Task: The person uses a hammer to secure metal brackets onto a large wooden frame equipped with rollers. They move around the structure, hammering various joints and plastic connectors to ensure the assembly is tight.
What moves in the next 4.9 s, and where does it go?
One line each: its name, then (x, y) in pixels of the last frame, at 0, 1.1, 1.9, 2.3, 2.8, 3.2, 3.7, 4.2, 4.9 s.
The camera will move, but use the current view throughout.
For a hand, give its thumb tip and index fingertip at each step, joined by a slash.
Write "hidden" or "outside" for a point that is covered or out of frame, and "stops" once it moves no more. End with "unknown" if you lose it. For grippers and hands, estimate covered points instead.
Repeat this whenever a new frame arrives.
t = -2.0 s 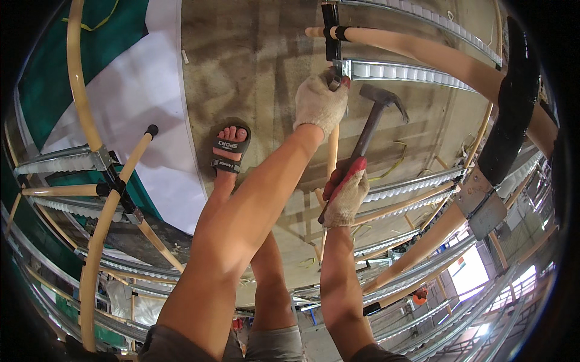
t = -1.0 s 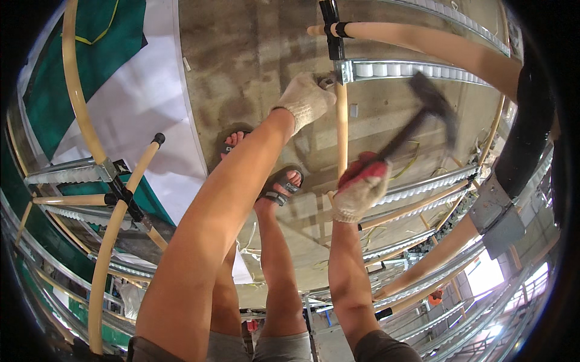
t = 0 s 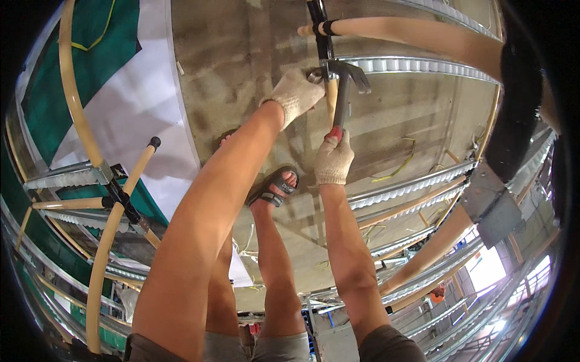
claw hammer with red and black handle: (341, 109) (305, 143) outside outside (353, 12) (373, 36) (319, 44) (320, 45) (366, 215)
small dark metal block: (314, 76) (226, 166) outside outside (303, 3) outside (291, 8) (229, 125) (183, 192)
left hand: (326, 83)/(324, 88) (236, 164)/(237, 157) (298, 5)/outside (297, 5)/outside (301, 15)/outside (298, 12)/(305, 5) (298, 21)/(303, 9) (234, 133)/(235, 123) (189, 203)/(188, 187)
right hand: (345, 134)/(339, 135) (310, 175)/(303, 176) (322, 5)/outside (336, 9)/outside (330, 45)/(326, 37) (334, 73)/(328, 64) (309, 73)/(313, 71) (315, 81)/(316, 81) (291, 238)/(303, 231)

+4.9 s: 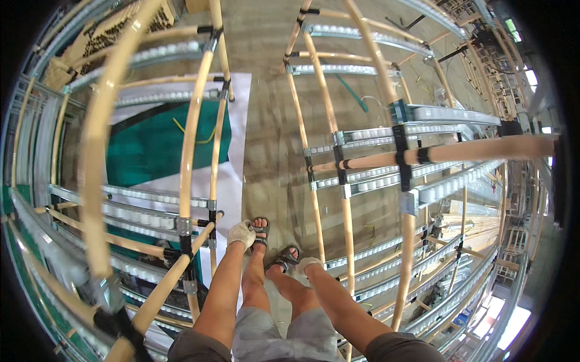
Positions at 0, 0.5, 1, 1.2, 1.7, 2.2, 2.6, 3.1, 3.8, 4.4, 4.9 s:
claw hammer with red and black handle: (323, 217) (339, 268) (396, 303) (443, 321) hidden hidden hidden hidden hidden (424, 188) (407, 163)
small dark metal block: (248, 225) (235, 254) (296, 153) (398, 115) (414, 68) (485, 83) (500, 79) (501, 86) (501, 79) (349, 86) (357, 116)
left hand: (252, 229)/(250, 225) (244, 253)/(243, 248) (322, 146)/(315, 150) (417, 89)/(407, 95) (422, 6)/(423, 26) (477, 32)/(485, 53) (496, 37)/(503, 69) (505, 53)/(511, 80) (507, 52)/(509, 79) (360, 70)/(356, 78) (365, 111)/(369, 115)
right hand: (296, 265)/(302, 267) (334, 279)/(331, 289) (388, 331)/(379, 327) outside/(412, 351) unknown

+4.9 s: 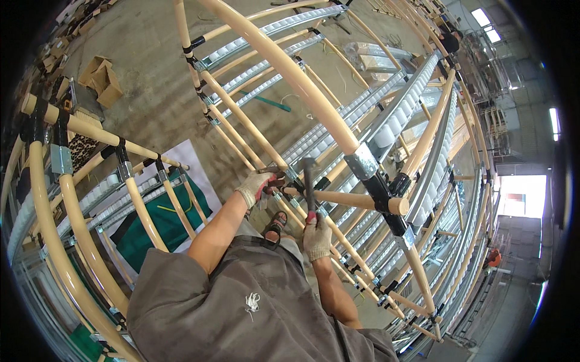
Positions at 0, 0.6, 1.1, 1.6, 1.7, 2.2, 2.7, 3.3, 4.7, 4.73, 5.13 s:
claw hammer with red and black handle: (310, 196) (319, 200) (311, 205) (306, 217) (316, 231) (355, 272) (332, 275) (315, 263) outside outside outside
small dark metal block: (272, 177) (273, 177) (252, 162) (161, 72) (149, 53) hidden hidden hidden (222, 3) (223, 4) (193, 19)
left hand: (275, 174)/(280, 169) (273, 174)/(278, 170) (257, 152)/(258, 154) (164, 53)/(172, 54) (153, 37)/(159, 40) (169, 35)/(176, 41) (169, 6)/(174, 9) outside outside/(251, 4) outside/(250, 6) outside/(244, 7)
right hand: (312, 215)/(311, 219) (311, 218)/(311, 217) (310, 226)/(308, 229) (309, 229)/(314, 223) (312, 223)/(319, 216) (341, 228)/(367, 223) (334, 224)/(336, 208) (333, 221)/(348, 215) outside/(117, 6) outside/(121, 3) outside/(128, 8)

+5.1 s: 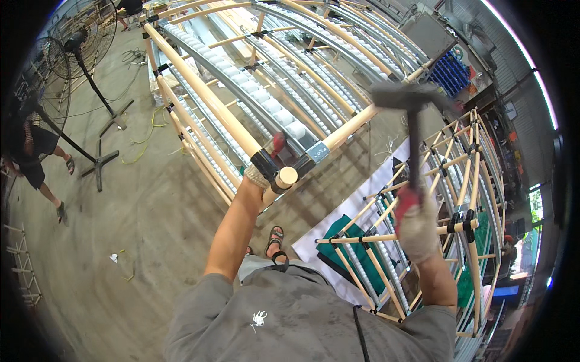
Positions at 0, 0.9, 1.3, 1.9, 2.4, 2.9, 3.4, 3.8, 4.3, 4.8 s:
claw hammer with red and black handle: (414, 158) (317, 210) (309, 213) (287, 186) (290, 188) (277, 199) (295, 221) (263, 214) (261, 212) (267, 210)
small dark metal block: (248, 214) (207, 285) (232, 307) (238, 336) (224, 317) (236, 330) (226, 317) (209, 314) (205, 325) (202, 334)
left hand: (281, 133)/(297, 130) (194, 269)/(201, 271) (214, 288)/(216, 288) (233, 326)/(236, 328) (223, 309)/(224, 310) (231, 319)/(234, 320) (226, 305)/(226, 307) (212, 303)/(211, 305) (192, 341)/(193, 344) (206, 328)/(205, 331)
right hand: (394, 199)/(393, 196) (317, 219)/(316, 218) (312, 219)/(309, 222) (294, 196)/(291, 202) (291, 198)/(289, 203) (289, 201)/(287, 205) (299, 225)/(296, 231) (267, 219)/(267, 220) stops

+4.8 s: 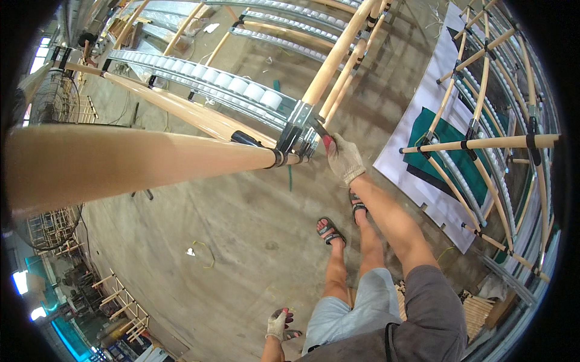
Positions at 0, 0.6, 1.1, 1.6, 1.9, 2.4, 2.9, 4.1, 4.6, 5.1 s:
claw hammer with red and black handle: (324, 136) (319, 144) (336, 156) (313, 153) (322, 151) (315, 156) (311, 162) (392, 203) (373, 82) (371, 41)
small dark metal block: (283, 317) (281, 311) (283, 287) hidden hidden hidden hidden (283, 283) (276, 295) (314, 276)
left hand: (285, 310)/(287, 310) (284, 301)/(285, 302) (287, 280)/(287, 281) (289, 312)/(291, 315) (283, 309)/(285, 312) (280, 300)/(282, 305) (282, 298)/(285, 301) (290, 270)/(289, 271) (282, 280)/(283, 282) (317, 261)/(316, 265)
right hand: (328, 143)/(329, 143) (329, 148)/(330, 150) (342, 160)/(340, 165) (315, 158)/(320, 161) (320, 157)/(324, 159) (319, 162)/(322, 163) (315, 168)/(320, 169) (391, 207)/(392, 211) (379, 91)/(378, 98) (380, 47)/(380, 53)

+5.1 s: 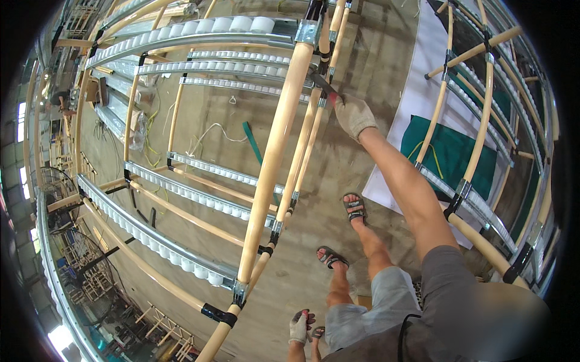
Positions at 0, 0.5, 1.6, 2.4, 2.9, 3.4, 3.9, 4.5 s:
claw hammer with red and black handle: (326, 88) (339, 79) (330, 77) (380, 209) (415, 285) (365, 271) (284, 262) (199, 241)
small dark metal block: (305, 322) (303, 320) hidden hidden hidden hidden hidden (224, 318)
left hand: (306, 312)/(308, 311) (304, 312)/(307, 311) (306, 312)/(308, 312) (292, 313)/(295, 310) (290, 314)/(294, 314) (288, 318)/(291, 316) (283, 321)/(287, 322) (216, 312)/(219, 312)
right hand: (339, 96)/(341, 100) (351, 88)/(354, 92) (340, 83)/(344, 89) (385, 219)/(388, 221) (415, 285)/(416, 287) (370, 280)/(379, 273) (346, 264)/(353, 262) (209, 249)/(219, 249)

